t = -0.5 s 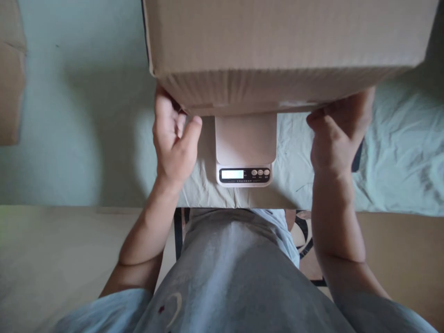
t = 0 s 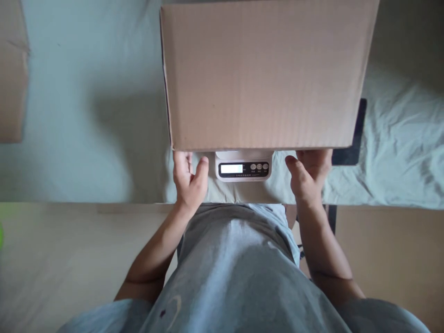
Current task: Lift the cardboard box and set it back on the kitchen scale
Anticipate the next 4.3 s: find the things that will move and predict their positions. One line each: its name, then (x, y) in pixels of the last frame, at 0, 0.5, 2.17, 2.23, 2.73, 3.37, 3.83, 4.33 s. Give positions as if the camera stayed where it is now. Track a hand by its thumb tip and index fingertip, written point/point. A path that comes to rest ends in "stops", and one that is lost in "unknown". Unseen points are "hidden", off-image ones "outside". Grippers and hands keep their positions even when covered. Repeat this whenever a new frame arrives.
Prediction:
brown cardboard box: (266, 76) (265, 77) (253, 35) (254, 35) (253, 34) (273, 60) (261, 70) (262, 75)
left hand: (209, 159)/(197, 141) (207, 157)/(189, 133) (167, 76)/(178, 63) (164, 77)/(177, 65) (172, 72)/(180, 60) (186, 149)/(193, 136) (180, 152)/(187, 135) (173, 153)/(165, 121)
right hand: (284, 158)/(302, 141) (293, 157)/(308, 137) (314, 72)/(305, 64) (316, 72)/(307, 63) (324, 58)/(308, 55) (362, 133)/(345, 131) (347, 139)/(335, 128) (354, 142)/(337, 134)

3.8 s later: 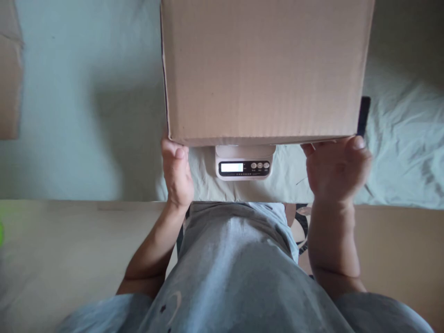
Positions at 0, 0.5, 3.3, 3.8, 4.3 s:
brown cardboard box: (265, 67) (266, 72) (277, 55) (270, 71) (267, 78)
left hand: (181, 151)/(187, 134) (173, 152)/(165, 119) (176, 140)/(190, 134) unknown
right hand: (352, 139)/(339, 128) (358, 143)/(341, 134) (350, 144)/(337, 115) (329, 164)/(323, 132) (340, 161)/(333, 130)

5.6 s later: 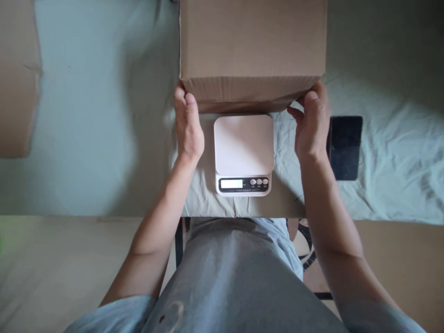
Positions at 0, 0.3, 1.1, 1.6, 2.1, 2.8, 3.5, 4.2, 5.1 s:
brown cardboard box: (253, 50) (252, 45) (281, 46) (260, 105) (258, 113) (258, 112) (263, 41) (252, 53) (262, 101)
left hand: (186, 93)/(185, 81) (177, 98)/(188, 91) (146, 106)/(157, 71) (162, 165)/(167, 135) (167, 173)/(169, 140) (169, 178)/(168, 145) (187, 75)/(181, 57) (177, 97)/(186, 91) (167, 164)/(168, 135)
right hand: (309, 96)/(299, 83) (321, 94)/(306, 87) (407, 116)/(366, 93) (349, 174)/(330, 149) (335, 176)/(325, 151) (353, 171)/(340, 144) (336, 84)/(324, 70) (338, 90)/(311, 92) (360, 173)/(330, 149)

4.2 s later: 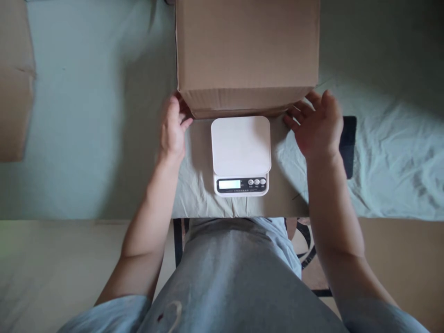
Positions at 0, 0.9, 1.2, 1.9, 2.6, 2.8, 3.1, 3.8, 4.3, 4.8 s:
brown cardboard box: (248, 54) (257, 102) (253, 110) (251, 108) (256, 39) (250, 43) (247, 53) (261, 48) (254, 110) (255, 119)
left hand: (174, 98)/(183, 92) (164, 165)/(165, 136) (163, 167)/(170, 141) (158, 164)/(168, 143) (162, 72)/(169, 69) (167, 79)/(178, 78) (166, 94)/(178, 89) (167, 88)/(174, 76) (178, 178)/(183, 159) (168, 182)/(172, 151)
right hand: (332, 90)/(306, 92) (353, 171)/(325, 148) (334, 172)/(313, 150) (334, 167)/(310, 153) (326, 83)/(308, 70) (315, 88)/(298, 77) (317, 93)/(302, 86) (339, 84)/(318, 72) (325, 187)/(308, 154) (330, 187)/(318, 157)

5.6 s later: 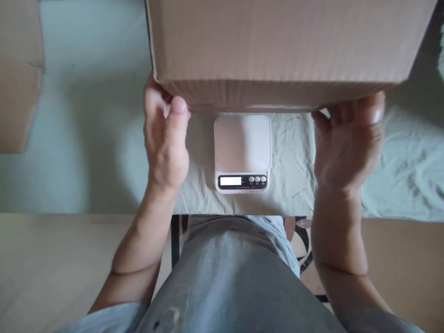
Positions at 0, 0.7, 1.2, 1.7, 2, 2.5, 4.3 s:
brown cardboard box: (283, 50) (253, 58) (254, 54) (275, 61) (260, 92) (257, 103) (253, 49)
left hand: (180, 103)/(182, 94) (189, 95)/(189, 89) (172, 85)/(186, 81) (162, 117)/(189, 115) (160, 152)/(184, 140) (162, 165)/(184, 151) (186, 103)/(192, 93)
right hand: (360, 108)/(356, 80) (310, 97)/(298, 82) (330, 81)/(296, 68) (405, 102)/(341, 83) (363, 142)/(323, 118) (362, 150)/(316, 128) (313, 92)/(290, 87)

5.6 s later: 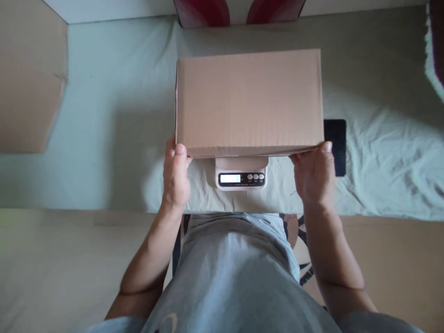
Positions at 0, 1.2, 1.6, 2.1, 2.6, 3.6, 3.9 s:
brown cardboard box: (250, 105) (262, 46) (248, 58) (250, 59) (250, 51) (251, 100) (252, 101)
left hand: (175, 147)/(187, 131) (184, 87)/(179, 59) (197, 89)/(197, 83) (186, 102)/(193, 103) (188, 91)/(199, 85) (180, 155)/(183, 135) (184, 160)/(189, 144)
right hand: (333, 144)/(294, 136) (349, 86)/(321, 84) (312, 90)/(291, 87) (315, 93)/(291, 103) (315, 80)/(289, 87) (335, 155)/(307, 138) (333, 159)/(319, 137)

